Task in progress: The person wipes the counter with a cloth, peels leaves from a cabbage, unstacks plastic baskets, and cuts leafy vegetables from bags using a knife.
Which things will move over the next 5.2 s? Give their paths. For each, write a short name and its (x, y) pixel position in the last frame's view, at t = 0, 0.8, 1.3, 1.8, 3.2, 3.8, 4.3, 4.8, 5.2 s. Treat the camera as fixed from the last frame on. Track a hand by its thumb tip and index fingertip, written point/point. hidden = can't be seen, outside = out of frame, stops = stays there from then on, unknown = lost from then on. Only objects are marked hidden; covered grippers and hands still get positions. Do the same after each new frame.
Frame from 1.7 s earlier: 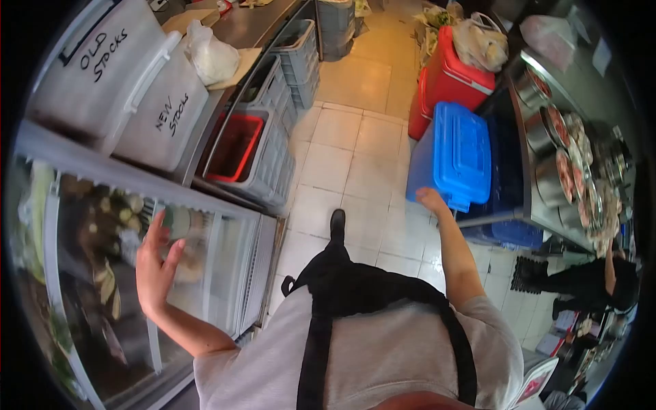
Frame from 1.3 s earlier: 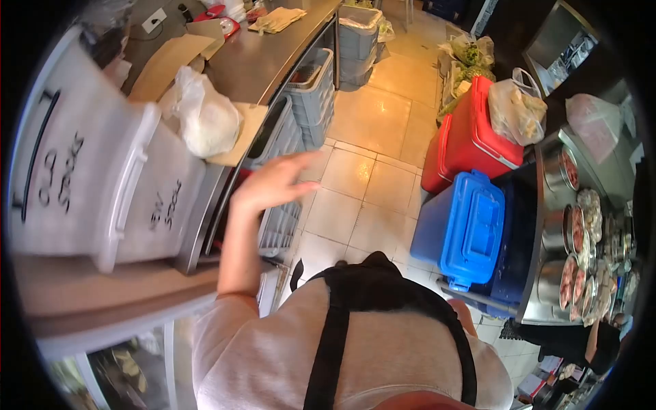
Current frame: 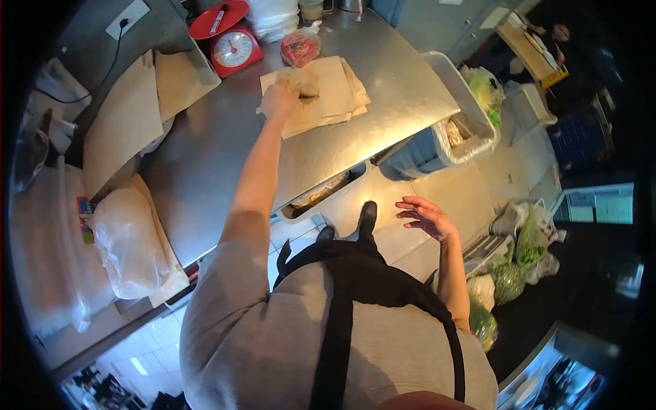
beige wiping cloth: (297, 82) (411, 61) (384, 123) (229, 175) (314, 165) (444, 58) (369, 95) stops
stack of brown paper sheets: (323, 97) (323, 97) (323, 97) (323, 97) (323, 97) (315, 95) (277, 87) (272, 93) (272, 93)
small bag of red chilies: (300, 47) (286, 46) (244, 200) (254, 342) (170, 227) (173, 232) stops
left hand: (300, 92)/(286, 78) (293, 43)/(274, 48) (245, 224)/(227, 212) (259, 365)/(238, 356) (175, 228)/(146, 225) (336, 122)/(332, 96) (308, 87)/(293, 75) (476, 175)/(490, 164) (529, 186)/(535, 179)
right hand: (420, 205)/(406, 195) (413, 70)/(413, 56) (393, 129)/(390, 120) (229, 173)/(223, 163) (329, 172)/(319, 158) (445, 65)/(447, 63) (415, 89)/(414, 75) (476, 256)/(480, 256) (481, 292)/(477, 298)

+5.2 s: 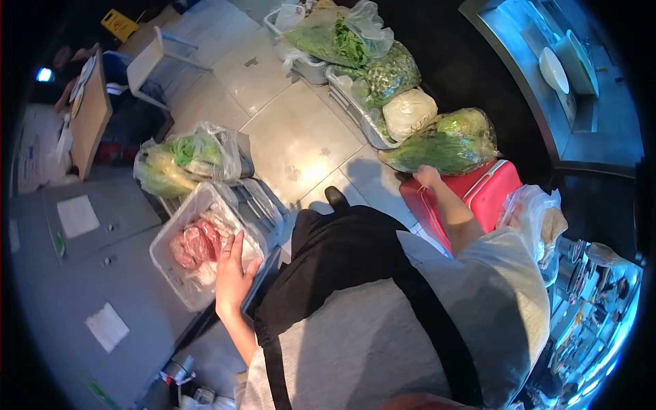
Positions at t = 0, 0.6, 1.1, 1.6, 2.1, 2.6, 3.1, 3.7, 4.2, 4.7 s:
large white bag with black writing: (409, 113) (409, 113) (413, 107) (414, 114) (400, 117) (325, 199) (303, 235) (311, 250) (313, 262) (315, 275)
left hand: (259, 258)/(239, 231) (232, 95)/(232, 74) (271, 73)/(278, 59) (282, 59)/(288, 48) (282, 21)/(293, 11) (348, 22)/(376, 20) (426, 192)/(446, 212) (473, 308)/(472, 319) (393, 355)/(388, 358) (342, 350)/(335, 355)
right hand: (412, 171)/(418, 171) (393, 105)/(393, 105) (396, 107)/(399, 108) (400, 107)/(400, 109) (410, 129)/(409, 131) (322, 203)/(323, 203) (286, 230)/(288, 233) (309, 239)/(303, 240) (316, 221)/(311, 223) (310, 279)/(312, 272)

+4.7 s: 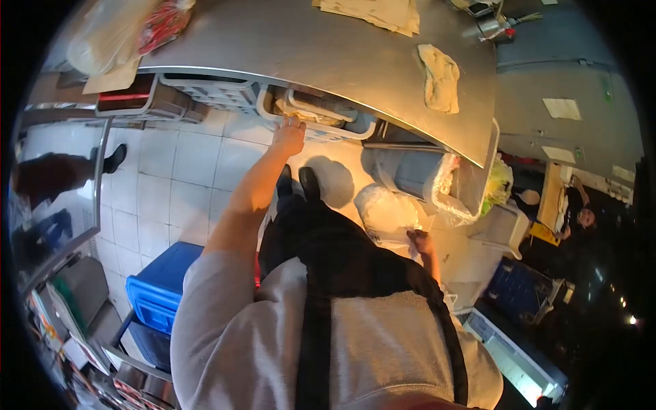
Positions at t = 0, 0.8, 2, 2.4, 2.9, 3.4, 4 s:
large white bag with black writing: (390, 216) (501, 118) (467, 87) (475, 93) (474, 91) (469, 86) (464, 80)
gray plastic crate: (316, 115) (314, 118) (312, 140) stops
white plastic basket with carrots: (321, 106) (321, 106) (318, 127) (300, 198) (352, 246) (402, 22) (402, 22)
left hand: (301, 137)/(301, 120) (305, 146)/(303, 129) (305, 140)/(301, 140) (261, 251)/(260, 248) (241, 290)/(233, 275) (234, 75)/(252, 64) (315, 159)/(314, 150)
right hand: (410, 231)/(408, 235) (572, 131)/(566, 131) (476, 63)/(478, 63) (474, 63)/(477, 67) (470, 60)/(476, 64) (474, 62)/(479, 68) (482, 68)/(480, 62)

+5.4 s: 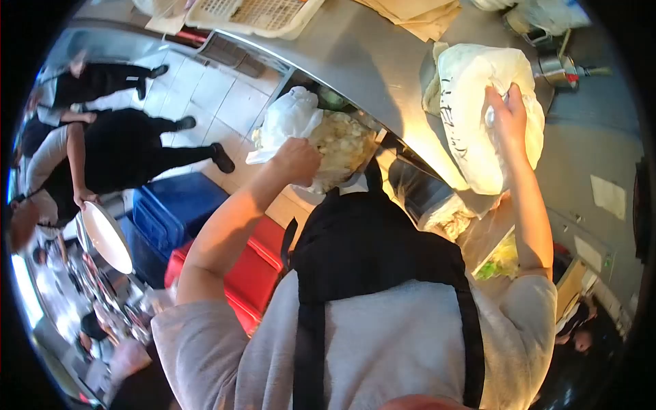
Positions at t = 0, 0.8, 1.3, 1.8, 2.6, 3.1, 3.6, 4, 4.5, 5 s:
large white bag with black writing: (488, 115) (499, 110) (527, 65) (322, 90) (320, 132) (332, 123) stops
clear garlic bag bunched with white bag: (316, 140) (314, 151) (319, 146) (323, 213) (293, 230) (320, 198) (332, 136) (315, 128) (318, 121) (306, 134)
left hand: (304, 171)/(302, 167) (312, 182)/(304, 184) (307, 194)/(303, 193) (311, 246)/(308, 242) (291, 258)/(288, 259) (289, 230)/(290, 219) (291, 157)/(293, 151) (320, 141)/(319, 137) (314, 143)/(311, 143) (315, 146)/(329, 130)
right hand: (490, 85)/(497, 90) (564, 90)/(558, 90) unknown

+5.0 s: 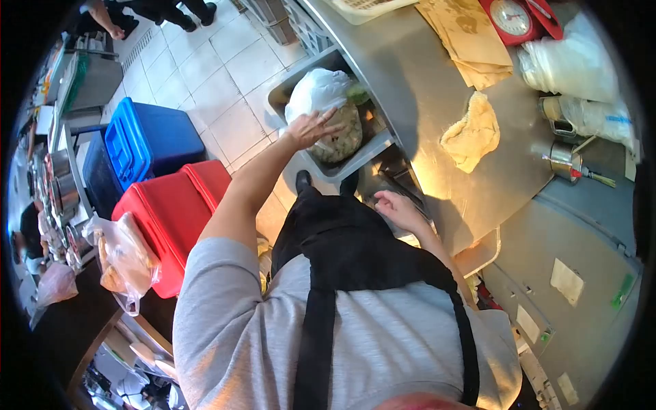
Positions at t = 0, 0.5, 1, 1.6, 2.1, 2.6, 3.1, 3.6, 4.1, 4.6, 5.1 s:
left hand: (318, 131)/(338, 122) (303, 125)/(298, 113) (287, 98)/(282, 89) (290, 93)/(301, 82) (294, 113)/(296, 103) (295, 111)/(308, 98) (372, 94)/(362, 52) (426, 99)/(423, 67) (425, 100)/(419, 67) (428, 97)/(419, 63) (429, 99)/(419, 61)
right hand: (377, 204)/(377, 195) (360, 192)/(360, 177) (375, 119)/(386, 96) unknown

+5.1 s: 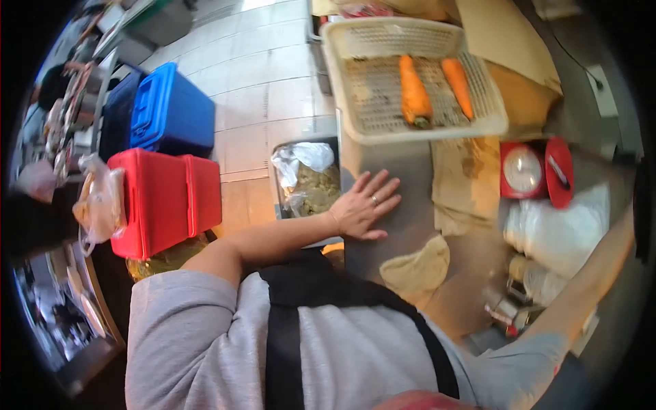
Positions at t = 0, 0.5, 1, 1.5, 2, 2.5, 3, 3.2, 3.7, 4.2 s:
black-handled knife: (623, 160) (554, 253) (389, 342) (325, 235) (337, 187) (332, 192) (327, 200) (341, 198) (331, 189) (285, 215)
green cabbage head: (347, 168) (347, 168) (347, 168) (347, 168) (347, 168) (347, 168) (347, 168) (345, 169) (338, 174) (328, 180)
left hand: (385, 231)/(396, 193) (382, 232)/(397, 199) (248, 154)/(254, 151) (224, 133)/(230, 132) (226, 113)/(231, 113) (251, 86)/(259, 86) (270, 102)/(279, 104) (258, 85)/(268, 86) (253, 94)/(261, 97) (306, 137)/(314, 137)

